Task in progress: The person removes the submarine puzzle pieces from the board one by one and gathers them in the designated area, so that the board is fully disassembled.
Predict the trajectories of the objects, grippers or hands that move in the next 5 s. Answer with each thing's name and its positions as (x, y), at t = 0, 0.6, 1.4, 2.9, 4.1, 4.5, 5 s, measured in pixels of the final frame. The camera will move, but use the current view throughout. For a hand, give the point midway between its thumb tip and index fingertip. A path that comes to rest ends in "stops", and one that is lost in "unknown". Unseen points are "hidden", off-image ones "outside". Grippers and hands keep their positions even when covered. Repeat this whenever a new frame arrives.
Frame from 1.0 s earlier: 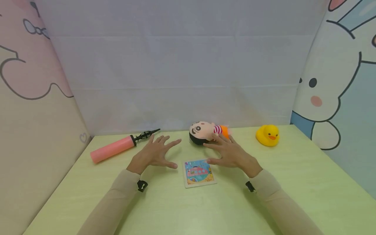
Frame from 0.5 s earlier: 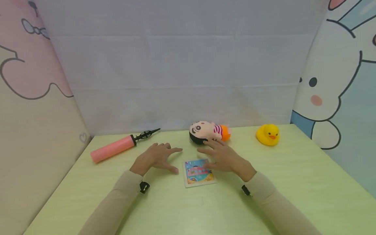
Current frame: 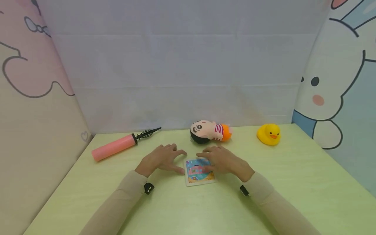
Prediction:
right hand: (198, 163) (195, 166) (189, 167) (190, 170) (190, 167) (190, 164) (195, 159)

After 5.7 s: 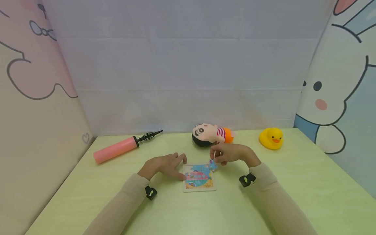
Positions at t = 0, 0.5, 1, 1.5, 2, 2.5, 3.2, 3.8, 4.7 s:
right hand: (213, 161) (218, 162) (219, 162) (209, 165) (198, 169) (193, 173) (192, 173) (193, 172) (202, 164)

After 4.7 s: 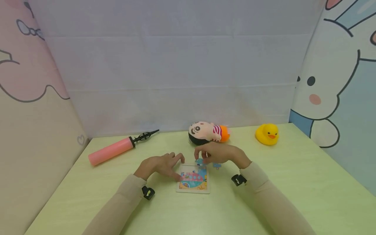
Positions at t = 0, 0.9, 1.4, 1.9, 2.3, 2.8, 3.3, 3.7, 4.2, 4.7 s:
blue edge puzzle piece: (200, 162) (221, 163) (229, 162) stops
right hand: (199, 162) (219, 162) (225, 161) (227, 161) (226, 159) (218, 161) (205, 167) (202, 171) stops

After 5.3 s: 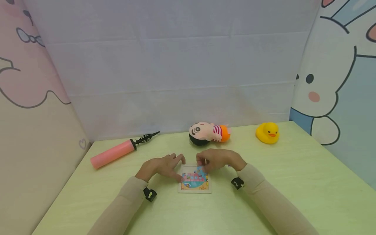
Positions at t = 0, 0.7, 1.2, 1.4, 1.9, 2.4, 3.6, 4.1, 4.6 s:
light blue corner puzzle piece: (201, 169) (214, 161) (227, 159) (231, 160) (240, 163) (243, 165) stops
right hand: (202, 169) (212, 157) (224, 157) (229, 158) (239, 160) (242, 161) (232, 156) (211, 154) (199, 164)

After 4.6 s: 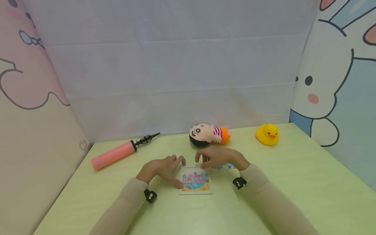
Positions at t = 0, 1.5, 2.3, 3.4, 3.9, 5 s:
pink and blue edge puzzle piece: (187, 178) (187, 178) (198, 174) (219, 175) stops
right hand: (199, 165) (190, 179) (199, 170) (220, 173) (223, 173) (199, 177)

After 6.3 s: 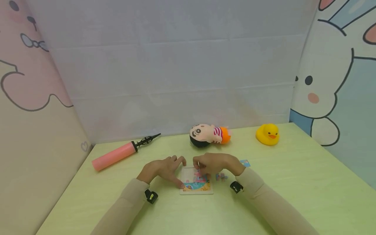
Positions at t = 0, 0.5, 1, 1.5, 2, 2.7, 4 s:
pink center puzzle piece: (199, 176) (206, 173) (220, 167) (231, 174) (233, 175) stops
right hand: (198, 173) (208, 167) (219, 161) (229, 166) (231, 168) (232, 169) (211, 174)

